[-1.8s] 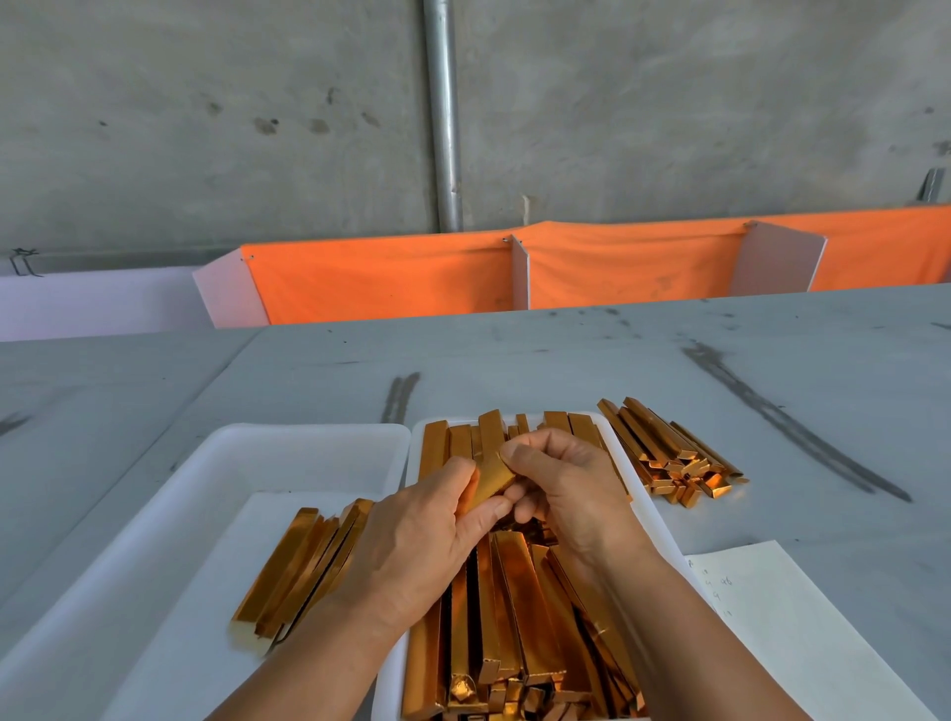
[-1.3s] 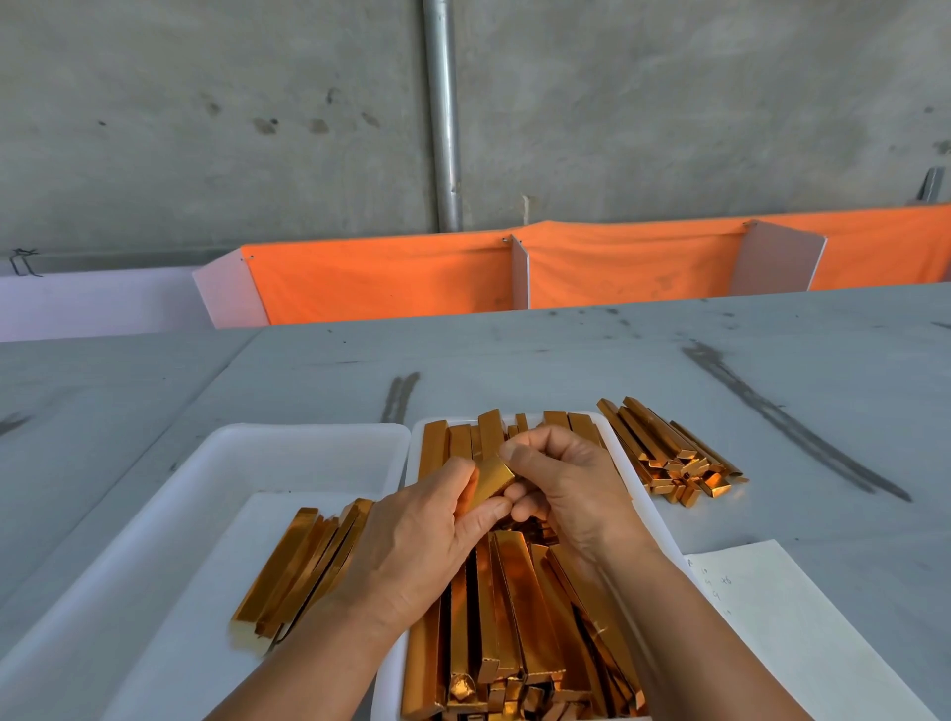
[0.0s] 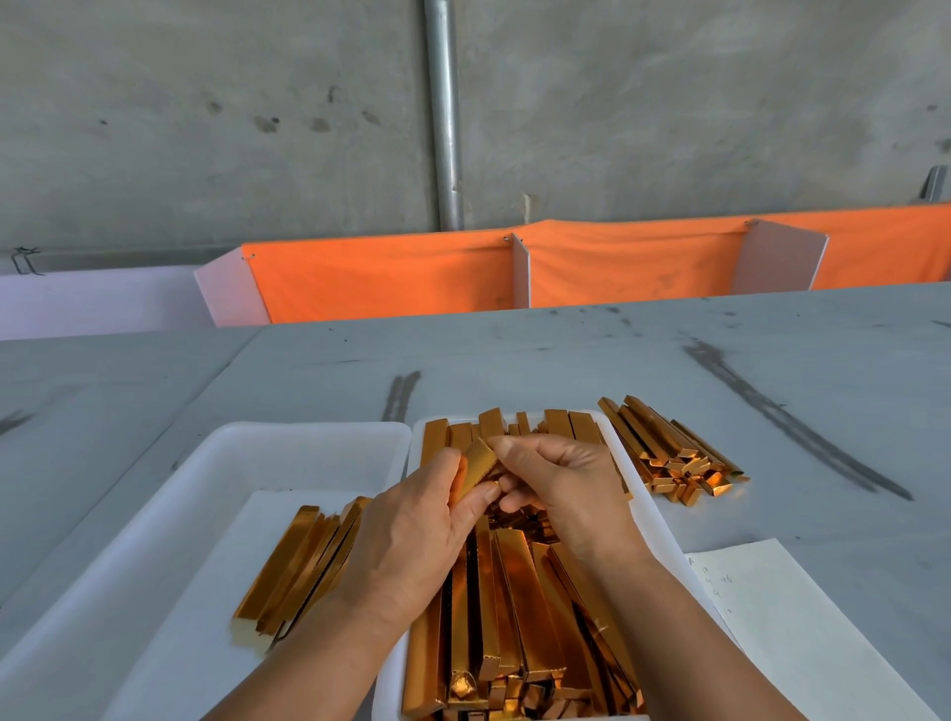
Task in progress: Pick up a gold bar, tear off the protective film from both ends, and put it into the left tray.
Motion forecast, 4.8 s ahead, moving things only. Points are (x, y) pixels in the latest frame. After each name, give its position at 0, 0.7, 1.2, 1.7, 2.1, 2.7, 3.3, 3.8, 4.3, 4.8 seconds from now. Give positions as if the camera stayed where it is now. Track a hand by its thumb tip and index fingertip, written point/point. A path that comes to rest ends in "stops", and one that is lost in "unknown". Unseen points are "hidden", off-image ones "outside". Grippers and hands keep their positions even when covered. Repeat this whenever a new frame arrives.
slim gold bar box: (468, 479) (470, 479) (472, 495) (496, 602) (491, 586) stops
slim gold bar box: (278, 562) (278, 562) (278, 562) (277, 576) (277, 584) (390, 482) (424, 491) (456, 477) (463, 474) (457, 464)
left hand: (500, 492)/(466, 487) (503, 496)/(469, 483) (502, 462)/(480, 417) (318, 478)/(295, 459) (287, 546)/(289, 560) (401, 453)/(421, 443) (444, 442)/(454, 479) (476, 485)/(472, 478) (489, 497)/(478, 465) (468, 464)/(466, 468)
right hand: (496, 441)/(485, 447) (491, 454)/(487, 447) (509, 441)/(501, 438) (453, 497)/(443, 498) (463, 486)/(452, 498) (490, 454)/(474, 439) (495, 453)/(481, 461) (505, 464)/(495, 419) (504, 452)/(500, 415) (510, 432)/(502, 448)

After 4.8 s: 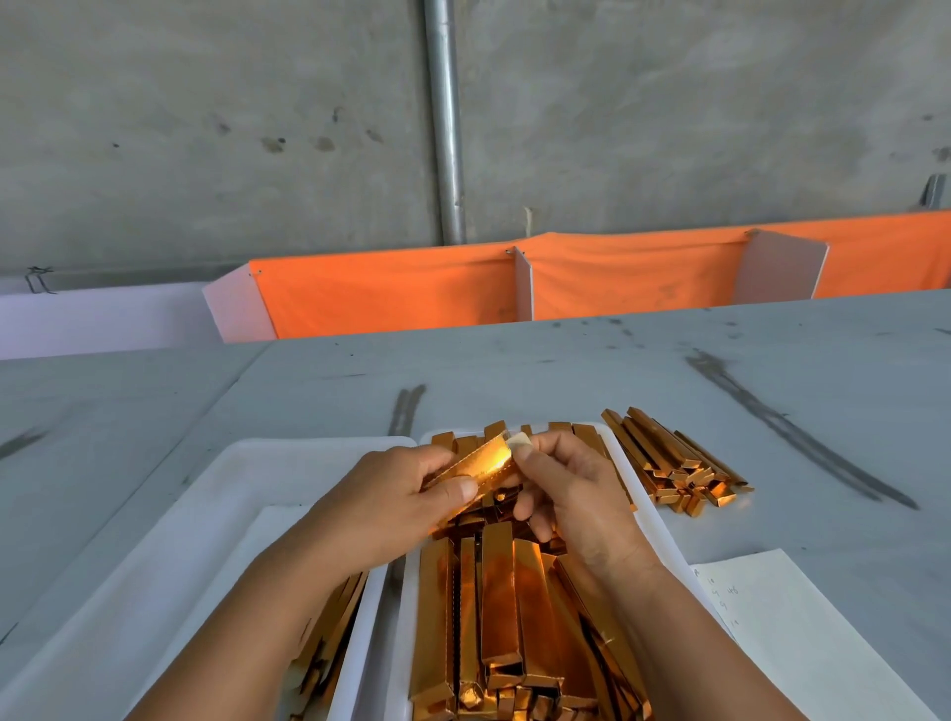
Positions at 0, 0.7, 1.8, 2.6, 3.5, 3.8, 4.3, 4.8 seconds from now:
slim gold bar box: (464, 477) (456, 462) (470, 478) (473, 480) (472, 481) (473, 481) (478, 479) (482, 489)
left hand: (474, 477)/(473, 481) (479, 468)/(460, 423) (497, 490)/(466, 461) (507, 488)/(467, 464) (501, 491)/(463, 472) (506, 491)/(469, 463) (509, 492)/(472, 471) (511, 501)/(478, 474)
right hand: (514, 445)/(507, 461) (516, 447)/(518, 435) (506, 459)/(502, 444) (503, 463)/(492, 463) (504, 462)/(490, 445) (504, 462)/(491, 442) (534, 439)/(514, 417) (509, 448)/(495, 455)

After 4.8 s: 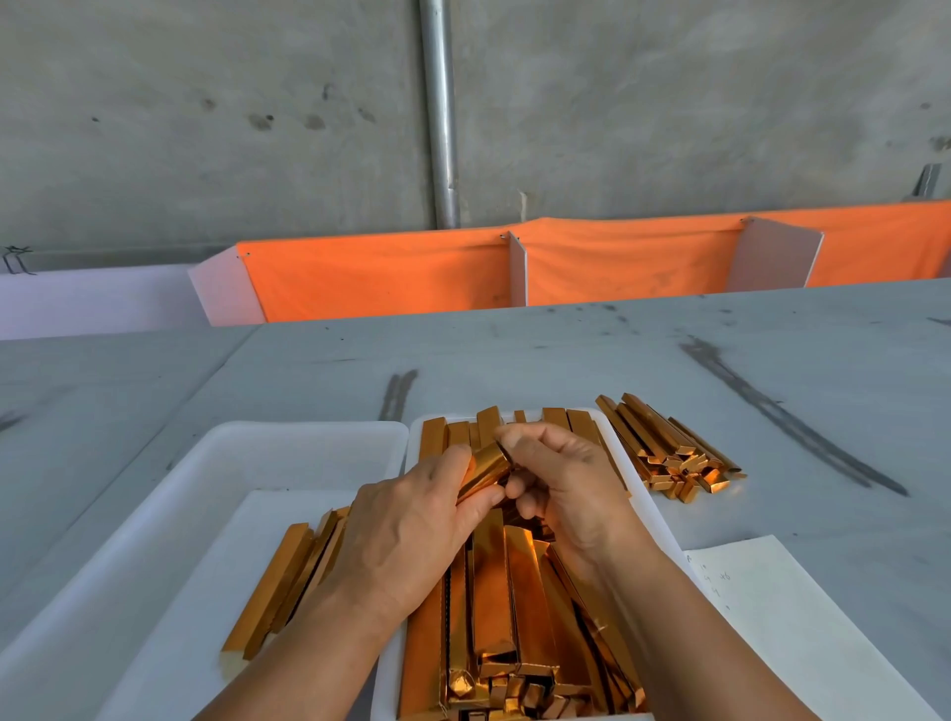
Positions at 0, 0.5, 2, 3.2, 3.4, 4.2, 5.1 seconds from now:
slim gold bar box: (474, 476) (473, 474) (466, 471) (460, 465) (460, 465) (462, 441) (446, 451)
left hand: (505, 488)/(471, 460) (502, 491)/(465, 465) (503, 483)/(466, 454) (490, 477)/(454, 448) (491, 478)/(455, 448) (465, 470)/(454, 410) (475, 469)/(436, 467)
right hand: (502, 434)/(488, 441) (499, 439)/(493, 443) (501, 446)/(492, 441) (497, 453)/(483, 433) (490, 451)/(480, 440) (529, 432)/(523, 437) (498, 446)/(489, 440)

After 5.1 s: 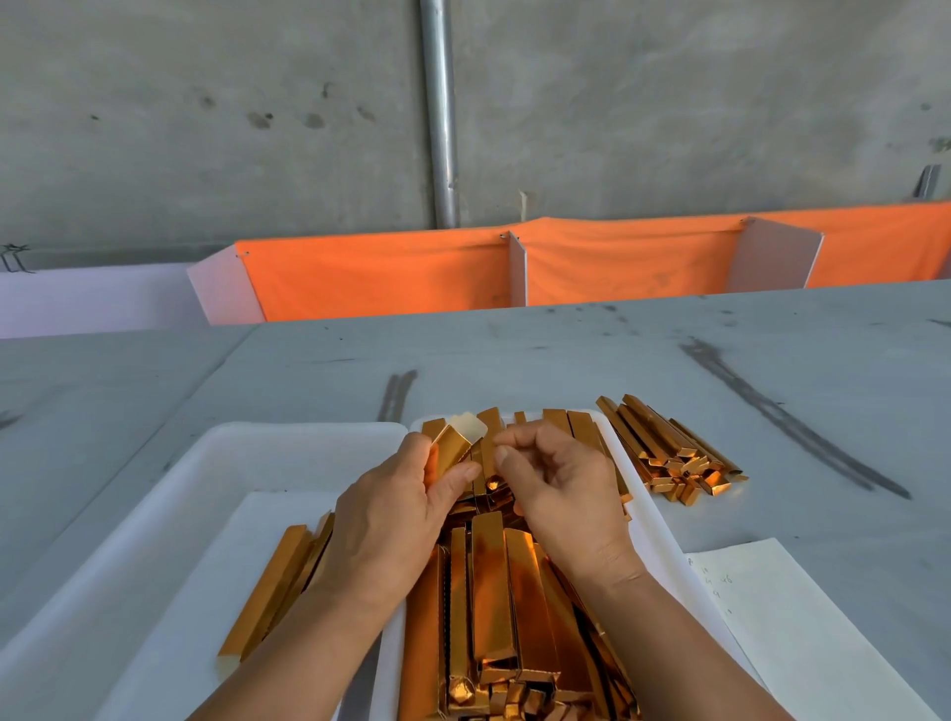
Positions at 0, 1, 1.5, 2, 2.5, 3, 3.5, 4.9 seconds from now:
slim gold bar box: (446, 453) (471, 481) (470, 481) (460, 465) (460, 466) (471, 472) stops
left hand: (475, 472)/(435, 469) (509, 501)/(464, 485) (508, 501)/(463, 487) (484, 478)/(446, 480) (483, 479)/(450, 477) (500, 493)/(462, 489) (509, 499)/(468, 483) (504, 492)/(484, 437)
right hand: (498, 449)/(489, 442) (506, 443)/(488, 441) (489, 451)/(482, 446) (476, 460)/(460, 432) (477, 460)/(458, 438) (523, 431)/(496, 426) (494, 435)/(480, 453) (502, 451)/(479, 444)

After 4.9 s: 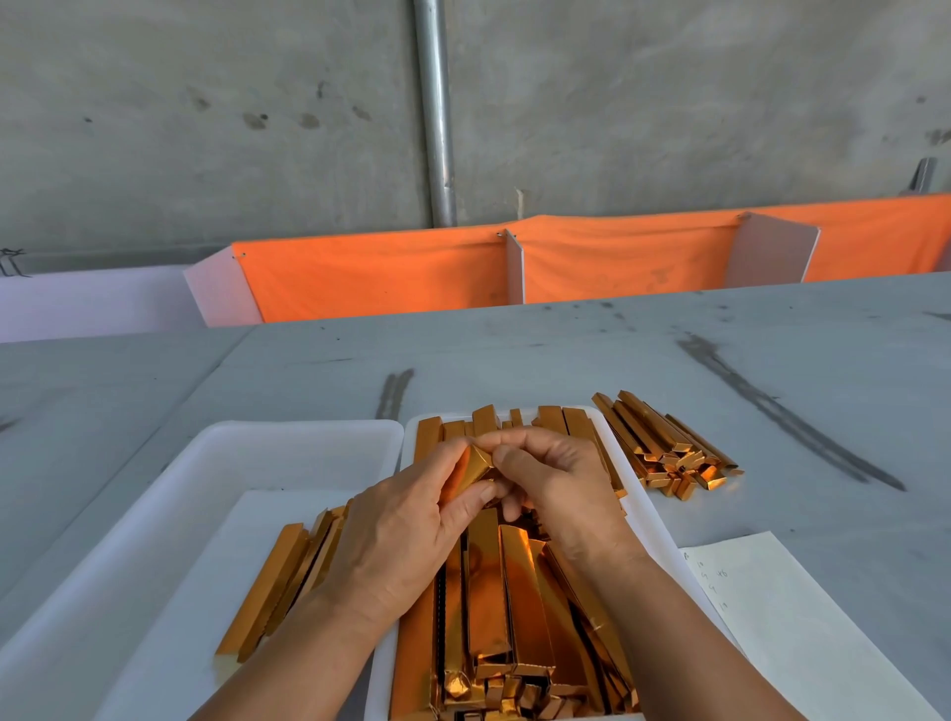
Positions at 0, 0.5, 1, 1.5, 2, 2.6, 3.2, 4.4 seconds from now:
slim gold bar box: (462, 473) (456, 470) (454, 470) (460, 468) (536, 551) (551, 601) (547, 606) (539, 603)
slim gold bar box: (262, 590) (262, 590) (262, 590) (262, 590) (255, 597) (250, 603) (271, 590) (455, 475)
left hand: (497, 488)/(478, 434) (493, 485)/(472, 427) (487, 473)/(465, 419) (482, 473)/(476, 409) (373, 438)/(382, 432) (277, 583)/(261, 596) (287, 545)/(277, 566) (484, 495)/(457, 448)
right hand: (496, 449)/(473, 442) (485, 443)/(475, 462) (473, 454)/(472, 452) (486, 446)/(480, 443) (517, 454)/(503, 473) (512, 503)/(512, 518) (485, 508)/(493, 500) (507, 416)/(470, 429)

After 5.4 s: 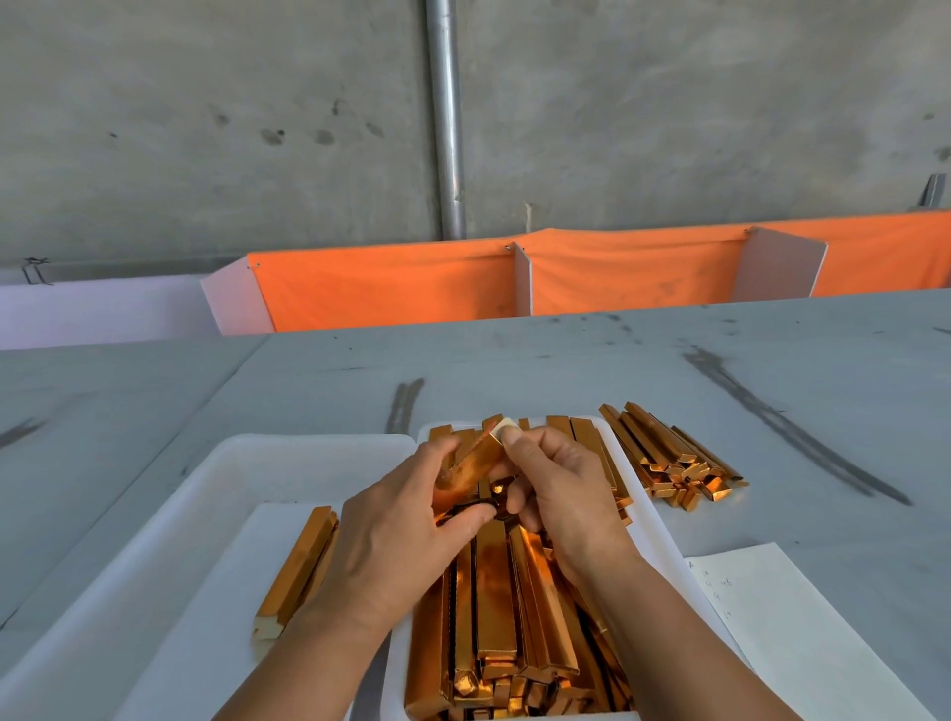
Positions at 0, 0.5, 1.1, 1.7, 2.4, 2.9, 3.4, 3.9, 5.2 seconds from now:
left hand: (498, 502)/(460, 431) (489, 489)/(459, 449) (481, 485)/(449, 460) (494, 494)/(464, 458) (490, 499)/(464, 464) (484, 497)/(455, 463) (494, 491)/(464, 447) (494, 493)/(468, 455) (493, 496)/(465, 437)
right hand: (507, 426)/(493, 461) (508, 434)/(489, 460) (481, 470)/(471, 462) (495, 447)/(492, 442) (498, 455)/(483, 453) (479, 462)/(472, 450) (484, 453)/(472, 449) (493, 445)/(478, 443) (497, 454)/(477, 446)

